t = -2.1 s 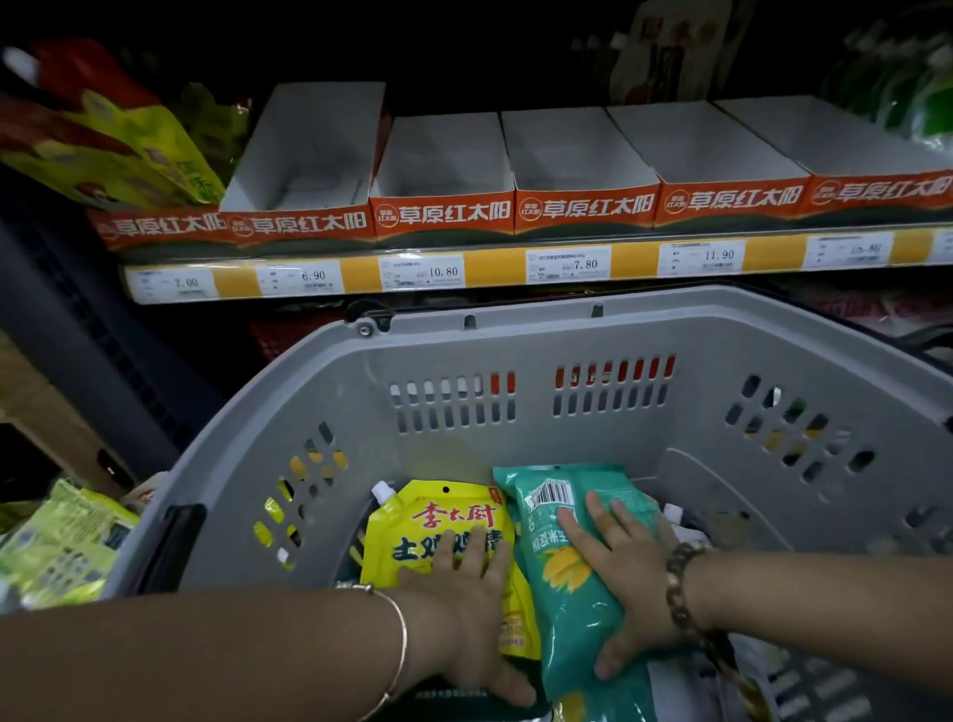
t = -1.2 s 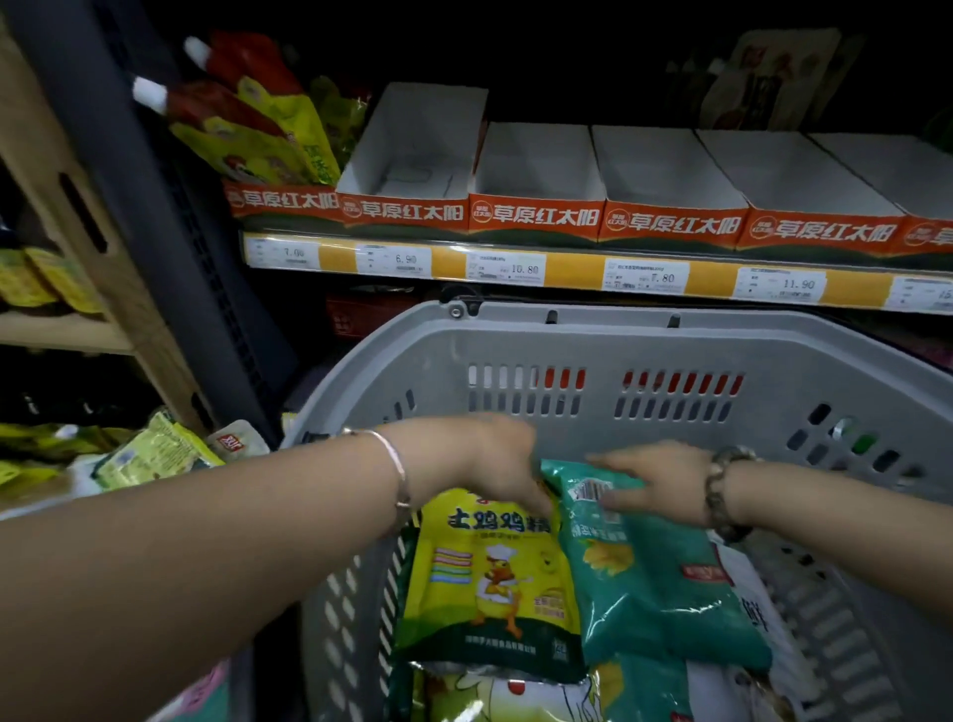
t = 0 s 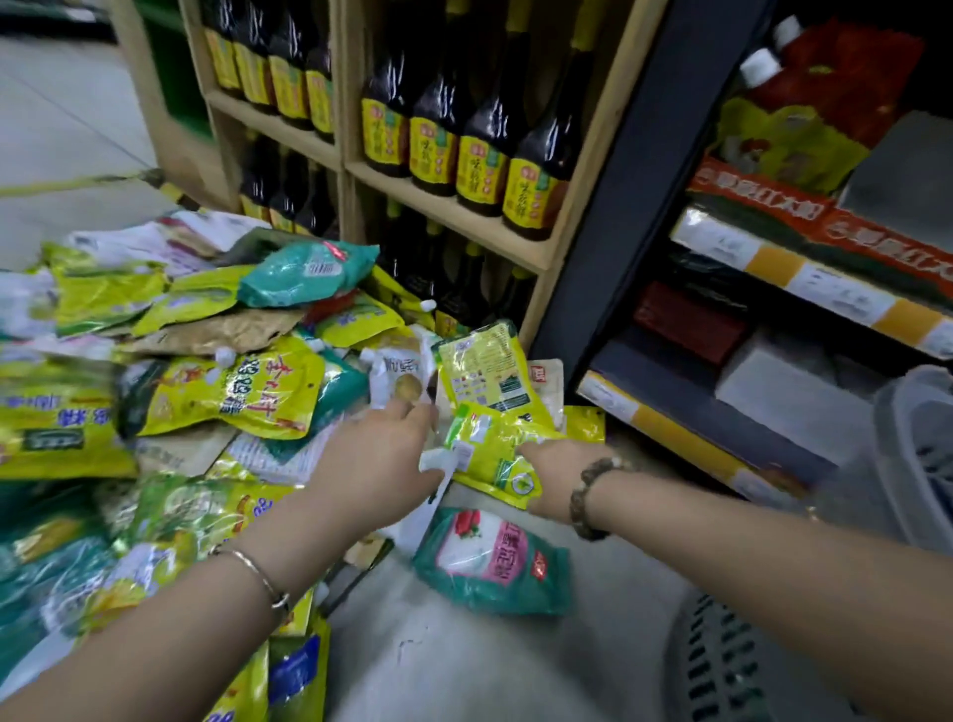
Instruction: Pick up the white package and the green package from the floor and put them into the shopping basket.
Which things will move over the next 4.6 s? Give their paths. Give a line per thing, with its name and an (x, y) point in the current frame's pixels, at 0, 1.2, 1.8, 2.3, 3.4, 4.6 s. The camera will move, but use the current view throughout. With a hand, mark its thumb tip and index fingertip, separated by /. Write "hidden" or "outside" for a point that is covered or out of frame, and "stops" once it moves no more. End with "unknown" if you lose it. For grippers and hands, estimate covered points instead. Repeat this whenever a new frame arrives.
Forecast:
teal starch bag with pink label: (491, 558) (466, 617) (479, 599) (505, 610) (518, 448) outside
white corn starch bag with green lettering: (417, 499) (417, 499) (387, 478) (395, 473) (398, 405) outside
left hand: (445, 458)/(435, 400) (426, 649)/(449, 607) (380, 486)/(378, 497) (370, 449)/(378, 463) (386, 386)/(390, 367) outside
right hand: (526, 497)/(519, 456) (487, 589)/(475, 601) (496, 581)/(494, 580) (529, 588)/(530, 589) (561, 377)/(561, 414) outside

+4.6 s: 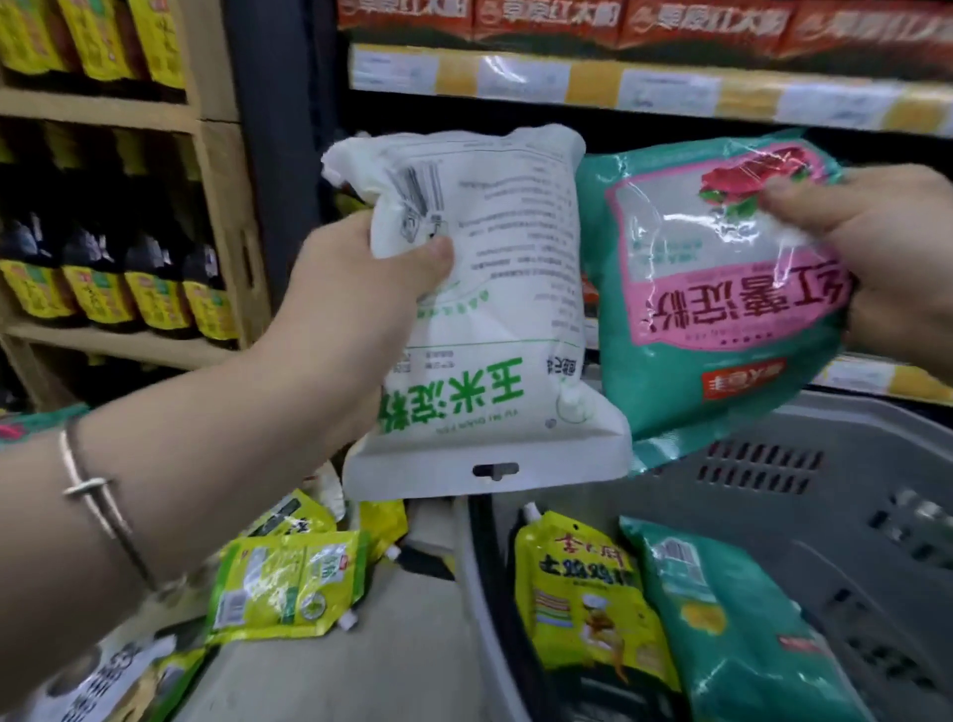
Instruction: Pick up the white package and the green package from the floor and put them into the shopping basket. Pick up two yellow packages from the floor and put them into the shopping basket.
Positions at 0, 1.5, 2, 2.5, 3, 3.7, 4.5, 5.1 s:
teal starch bag with pink label: (715, 290) (823, 660) (812, 681) (821, 677) stops
white corn starch bag with green lettering: (479, 305) (734, 631) (686, 643) (693, 647) (687, 617) stops
left hand: (459, 243)/(483, 230) (798, 606)/(759, 509) (764, 655)/(703, 568) (770, 663)/(709, 561) (716, 506)/(690, 472) (248, 469)/(247, 422) outside outside
right hand: (759, 192)/(750, 203) (847, 629)/(820, 578) outside/(766, 618) outside/(746, 575) (738, 520)/(719, 471) (323, 451)/(329, 381) outside outside

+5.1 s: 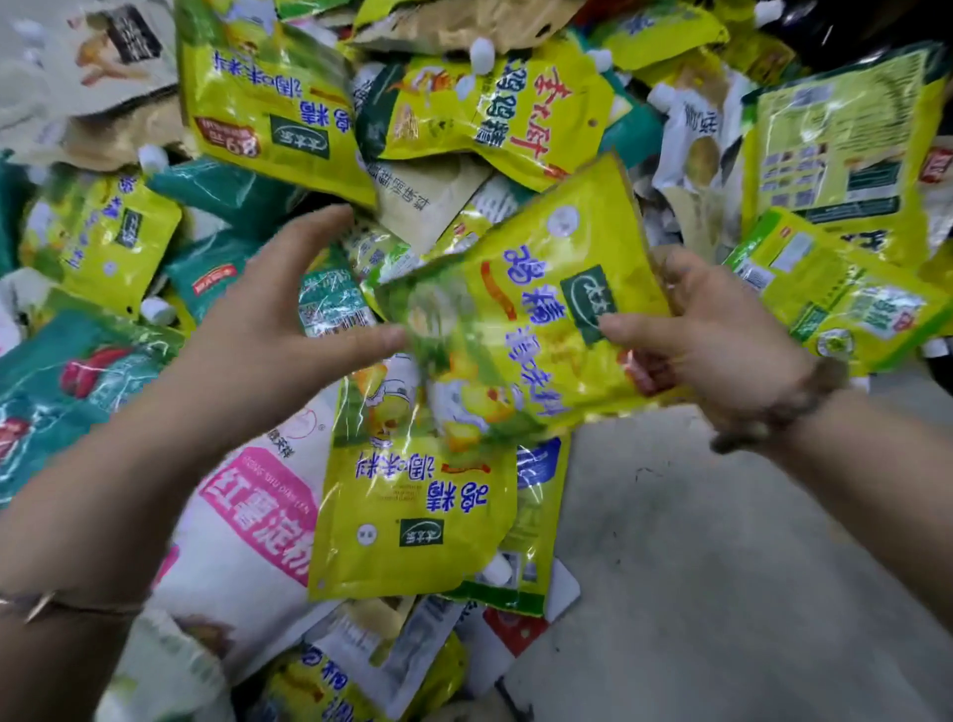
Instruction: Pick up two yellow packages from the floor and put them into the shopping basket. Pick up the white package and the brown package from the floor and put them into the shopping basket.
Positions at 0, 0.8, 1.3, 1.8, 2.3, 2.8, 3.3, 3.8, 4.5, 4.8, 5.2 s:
yellow chicken seasoning bag with red price mark: (529, 313) (291, 406) (344, 378) (602, 386) hidden hidden outside outside outside outside outside
yellow and green chicken seasoning pouch: (417, 499) (448, 471) (483, 472) (838, 464) hidden hidden outside hidden outside hidden hidden
left hand: (431, 334)/(368, 207) (280, 454)/(256, 429) (351, 414)/(340, 395) (595, 422)/(570, 402) unknown
right hand: (576, 316)/(590, 281) (473, 422)/(520, 415) (525, 443)/(539, 442) (845, 461)/(889, 450) unknown

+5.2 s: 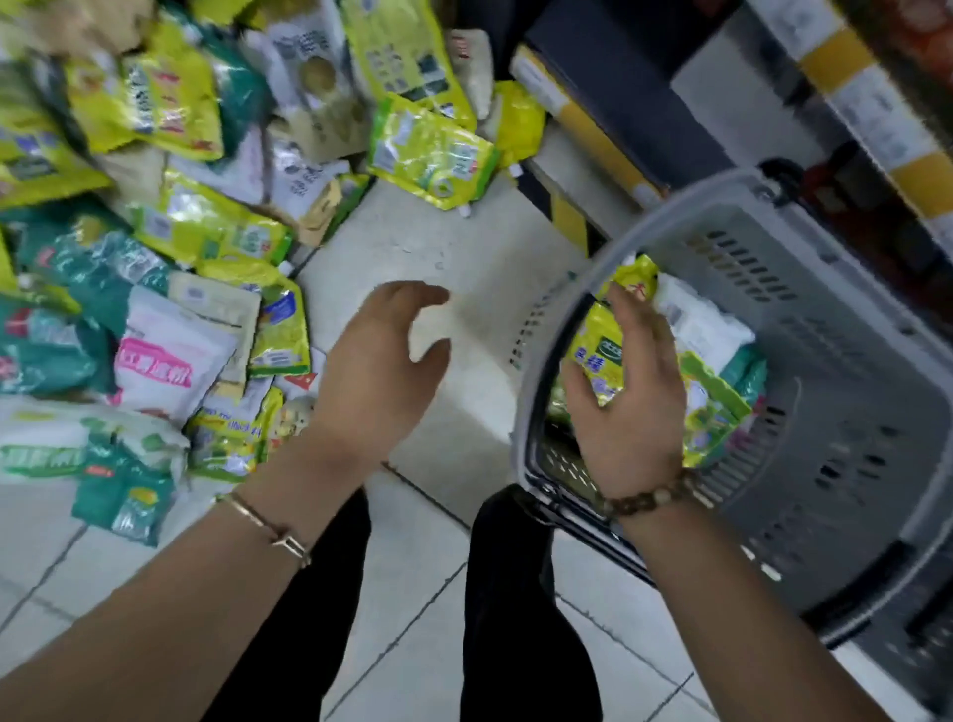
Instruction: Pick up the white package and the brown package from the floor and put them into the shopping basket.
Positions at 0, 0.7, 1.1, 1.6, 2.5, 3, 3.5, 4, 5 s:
white starch bag with pink label: (167, 357) (167, 357) (167, 357) (174, 347) (114, 331) (99, 306) (496, 380) (733, 422) (710, 452)
beige and brown spouted pouch: (220, 313) (220, 313) (220, 313) (216, 304) (245, 305) (296, 341) (693, 430) (834, 513) (793, 446)
left hand: (437, 336)/(441, 294) (123, 419)/(115, 387) (163, 404)/(138, 373) (180, 370)/(130, 349) (96, 306)/(115, 337) (92, 322)/(105, 313) (500, 404)/(509, 394) (722, 417)/(712, 409) (702, 426)/(703, 387)
right hand: (570, 352)/(610, 289) (224, 333)/(230, 302) (229, 360)/(249, 347) (224, 315)/(249, 318) (271, 277)/(266, 278) (329, 295)/(326, 290) (755, 404)/(757, 396) (890, 501)/(879, 496) (838, 438)/(844, 437)

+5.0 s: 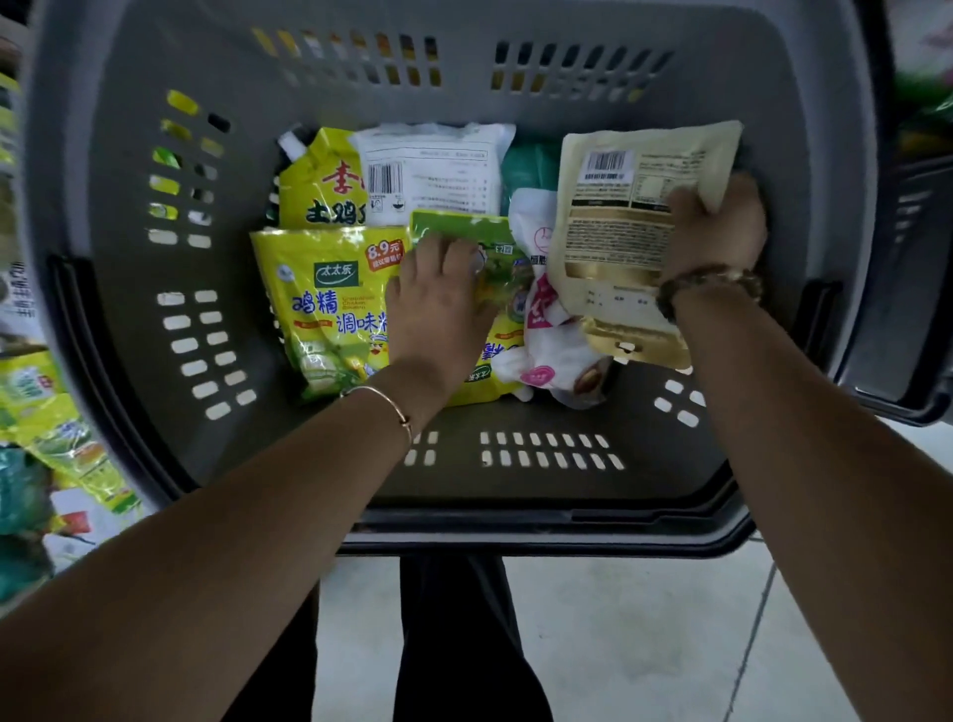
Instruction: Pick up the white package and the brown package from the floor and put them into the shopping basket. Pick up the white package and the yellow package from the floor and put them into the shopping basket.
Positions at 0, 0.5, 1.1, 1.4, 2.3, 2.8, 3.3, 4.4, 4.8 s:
beige and brown spouted pouch: (637, 238) (597, 223) (590, 218) stops
white corn starch bag with green label: (95, 602) (95, 602) (95, 602) (95, 602) (95, 602) (95, 602) (90, 599) (129, 515) (95, 524)
yellow spouted pouch with blue and orange patches: (67, 447) (67, 447) (67, 447) (67, 447) (67, 447) (67, 447) (113, 438) (100, 446) (79, 458)
left hand: (494, 293)/(467, 244) (486, 322)/(457, 220) (400, 307)/(393, 238) (155, 392)/(131, 321) outside (52, 644)/(57, 644) (74, 583)/(102, 581) (108, 525)/(126, 535) (70, 531)/(76, 535)
right hand: (680, 188)/(704, 179) (526, 285)/(570, 203) (518, 280)/(532, 207) (297, 330)/(292, 244) outside (52, 500)/(72, 469) (116, 433)/(163, 411) (93, 447)/(115, 434) (78, 452)/(92, 444)

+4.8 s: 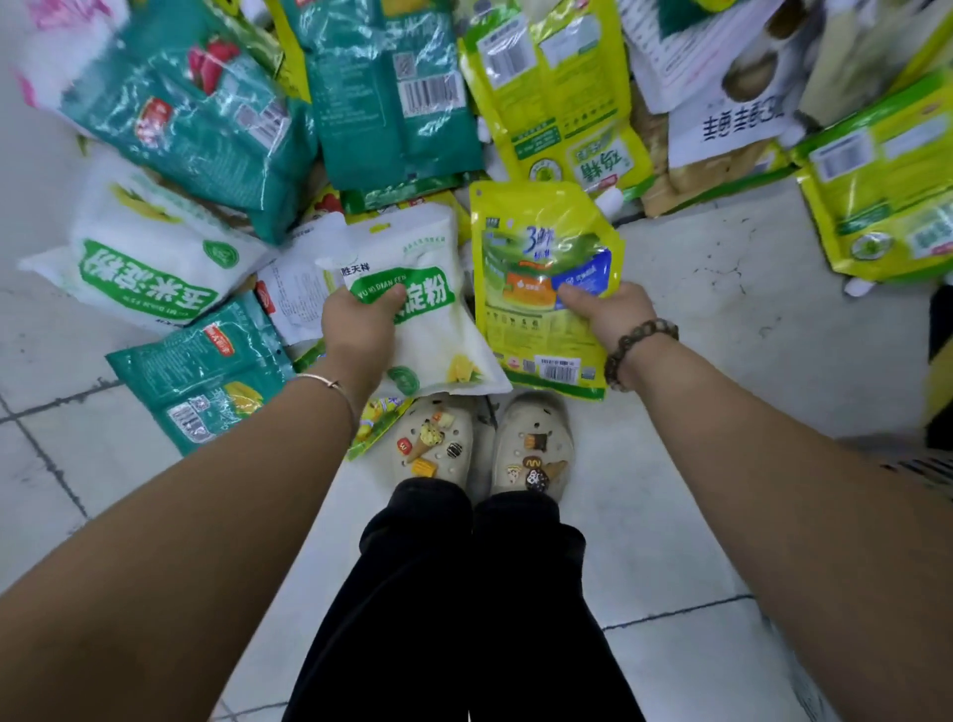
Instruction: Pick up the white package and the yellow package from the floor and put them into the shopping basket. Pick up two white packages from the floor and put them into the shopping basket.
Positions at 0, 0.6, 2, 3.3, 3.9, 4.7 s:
white corn starch bag with green label: (414, 305) (468, 393) outside outside outside outside
yellow spouted pouch with blue and orange patches: (543, 287) (791, 455) outside outside outside outside
left hand: (400, 285)/(394, 292) (465, 345)/(441, 326) outside (933, 717)/outside outside (613, 678)/(611, 511)
right hand: (553, 285)/(561, 290) (817, 451)/(833, 422) outside outside outside outside

